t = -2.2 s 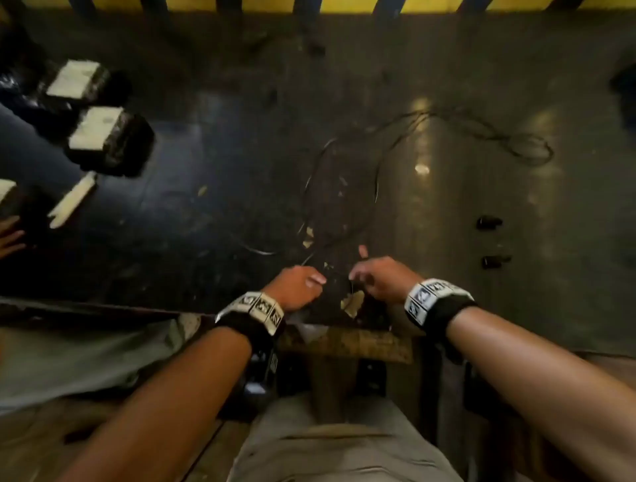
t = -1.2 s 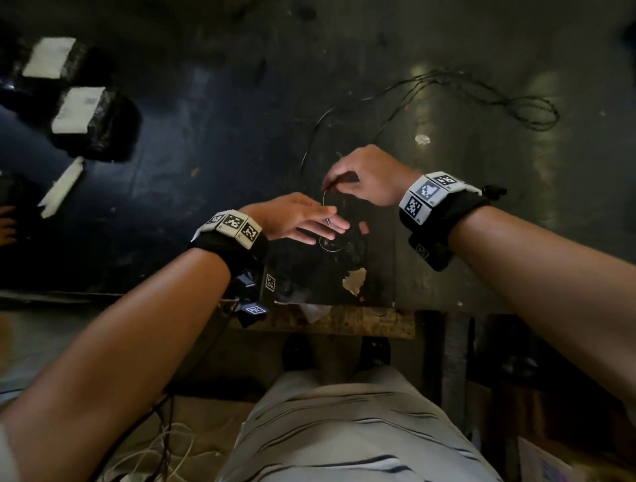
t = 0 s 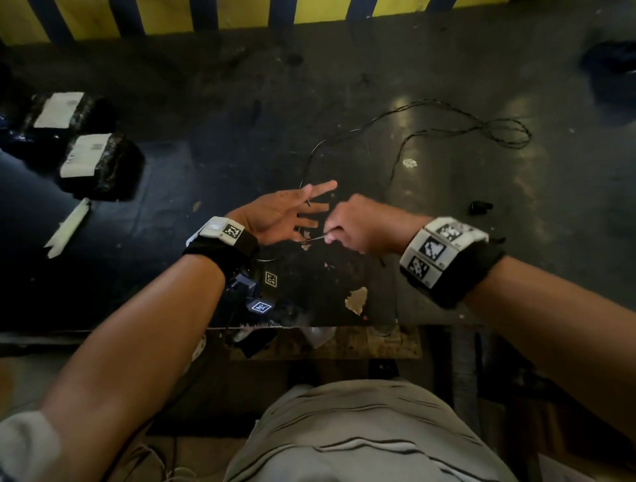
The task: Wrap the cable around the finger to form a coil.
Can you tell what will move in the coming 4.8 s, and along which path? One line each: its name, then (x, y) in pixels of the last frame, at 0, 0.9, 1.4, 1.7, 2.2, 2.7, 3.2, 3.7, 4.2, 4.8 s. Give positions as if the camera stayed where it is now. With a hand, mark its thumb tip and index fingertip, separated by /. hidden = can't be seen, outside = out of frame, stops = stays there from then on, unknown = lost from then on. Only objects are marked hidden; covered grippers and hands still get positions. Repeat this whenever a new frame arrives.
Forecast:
thin black cable: (417, 105) (312, 207) (296, 188) (292, 190) (323, 205) (337, 177) (306, 175) (276, 194) (246, 204) (247, 165)
left hand: (315, 189)/(331, 188) (311, 187)/(347, 185) (286, 145)/(313, 135) (291, 161)/(314, 156) (323, 191)/(350, 192) (336, 142)/(377, 133) (293, 129)/(316, 122) (277, 169)/(305, 171) (237, 173)/(278, 175) (231, 122)/(268, 115)
right hand: (326, 234)/(326, 244) (319, 161)/(317, 159) (309, 248)/(301, 256) (313, 235)/(311, 248) (331, 128)/(318, 134) (349, 192)/(350, 201) (338, 229)/(336, 239) (287, 124)/(275, 132) (257, 134)/(254, 137) (269, 242)/(267, 245)

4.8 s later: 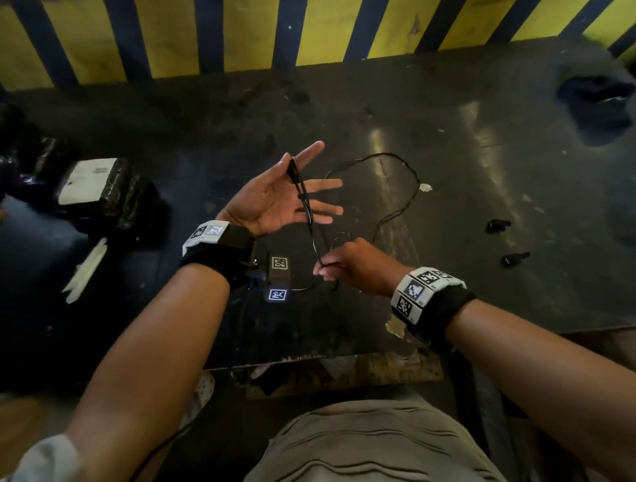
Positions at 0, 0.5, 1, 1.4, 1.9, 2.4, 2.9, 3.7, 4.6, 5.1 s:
thin black cable: (304, 199) (317, 216) (330, 224) (317, 188) (303, 197) (318, 236) (318, 245) (295, 194) (305, 261) (308, 257)
left hand: (296, 160)/(326, 152) (316, 192)/(334, 200) (333, 198)/(363, 201) (317, 154)/(359, 152) (295, 167)/(322, 166) (325, 209)/(344, 213) (325, 212)/(357, 221) (291, 156)/(326, 147) (312, 233)/(327, 239) (309, 226)/(338, 233)
right hand: (324, 272)/(320, 275) (344, 194)/(343, 206) (334, 159)/(327, 162) (331, 236)/(323, 238) (322, 258)/(319, 270) (341, 188)/(329, 199) (322, 181)/(315, 183) (307, 226)/(322, 252) (315, 223)/(320, 224) (306, 202)/(309, 197)

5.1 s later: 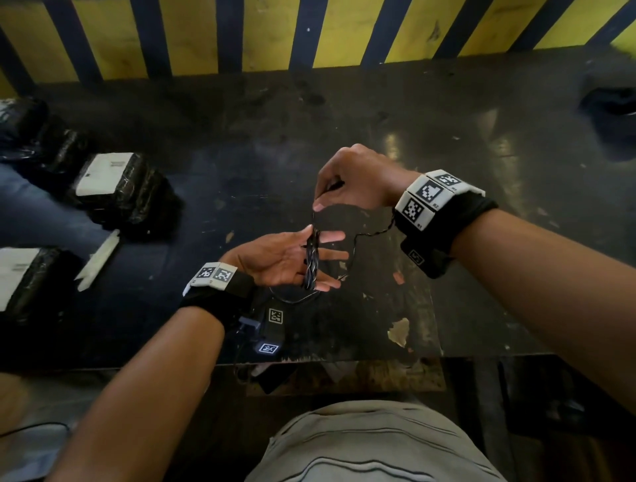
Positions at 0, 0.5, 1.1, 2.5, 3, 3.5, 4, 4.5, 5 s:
thin black cable: (311, 260) (322, 214) (303, 225) (316, 193) (323, 231) (309, 206) (322, 253) (309, 253) (308, 203)
left hand: (313, 229)/(342, 238) (320, 178)/(356, 177) (300, 198)/(321, 199) (310, 162)/(347, 163) (326, 202)/(344, 209) (298, 180)/(320, 178) (329, 226)/(349, 239) (308, 218)/(340, 225) (302, 171)/(334, 170)
right hand: (312, 206)/(315, 200) (325, 240)/(322, 245) (324, 257)/(325, 265) (328, 266)/(324, 272) (344, 247)/(342, 255) (331, 259)/(332, 268) (334, 194)/(329, 197) (325, 201)/(320, 202) (318, 278)/(317, 284)

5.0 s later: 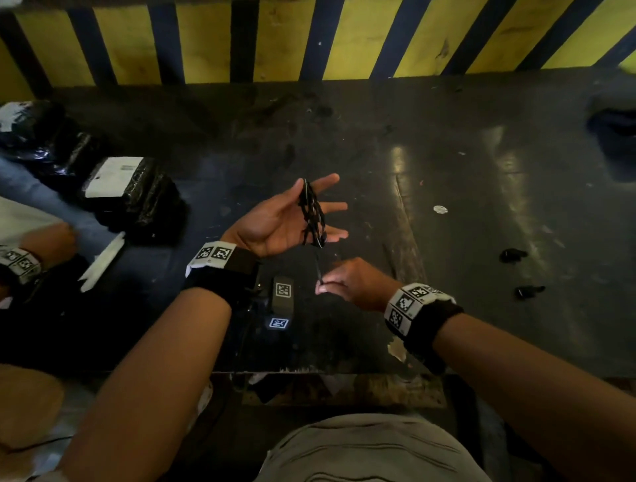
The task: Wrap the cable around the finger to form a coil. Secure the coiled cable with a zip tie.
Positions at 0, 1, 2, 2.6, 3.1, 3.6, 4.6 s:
thin black cable: (312, 214) (325, 261) (307, 223) (320, 272) (312, 271) (321, 260) (383, 250)
left hand: (307, 183)/(339, 183) (329, 230)/(356, 240) (302, 194)/(328, 195) (329, 246)/(345, 249) (325, 250)/(321, 267) (328, 235)/(321, 252) (385, 224)/(381, 240)
right hand: (320, 289)/(318, 295) (345, 192)/(340, 194) (324, 284)/(326, 289) (332, 245)/(330, 246) (341, 251)/(330, 247) (335, 251)/(337, 257) (401, 236)/(386, 234)

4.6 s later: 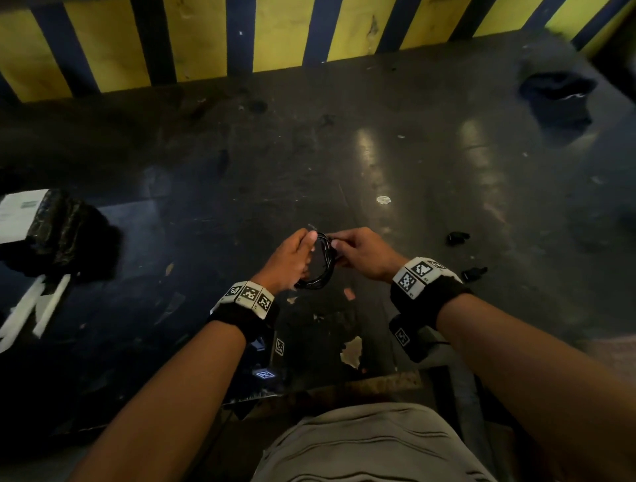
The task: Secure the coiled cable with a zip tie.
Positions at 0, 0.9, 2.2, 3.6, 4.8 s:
thin black cable: (316, 260) (365, 273) (377, 272) (389, 268) (424, 270)
small black cable tie: (473, 274) (473, 274) (473, 274) (433, 245) (429, 270)
left hand: (314, 233)/(312, 251) (366, 245)/(363, 260) (378, 246)/(376, 262) (389, 241)/(388, 258) (428, 247)/(424, 259)
right hand: (332, 243)/(318, 243) (375, 267)/(369, 259) (391, 260)/(384, 261) (436, 246)/(435, 247) (447, 263)/(453, 259)

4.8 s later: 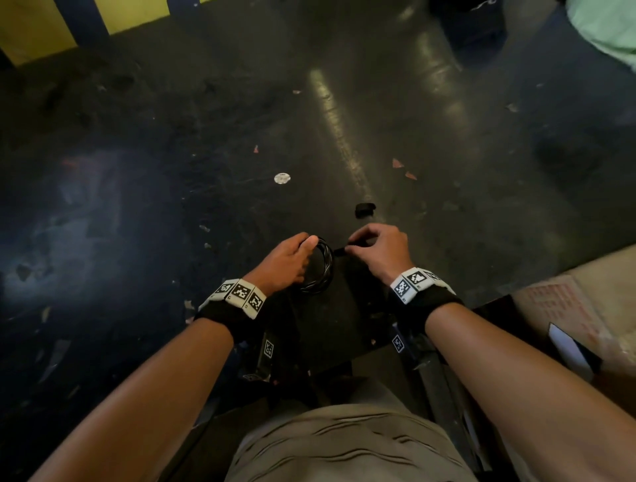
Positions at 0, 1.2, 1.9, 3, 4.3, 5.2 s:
thin black cable: (315, 265) (296, 277) (294, 281) (301, 278) (394, 224) (296, 181)
small black cable tie: (341, 250) (307, 253) (303, 262) (308, 259) (412, 212) (310, 162)
small black cable tie: (365, 210) (365, 210) (365, 210) (365, 210) (365, 207) (272, 210)
left hand: (316, 238)/(314, 253) (295, 250)/(298, 264) (293, 254)/(295, 267) (299, 247)/(298, 258) (363, 210)/(358, 197) (271, 216)/(278, 214)
right hand: (346, 248)/(351, 242) (310, 249)/(307, 236) (304, 263)/(303, 249) (307, 268)/(307, 249) (405, 221)/(403, 205) (307, 173)/(301, 159)

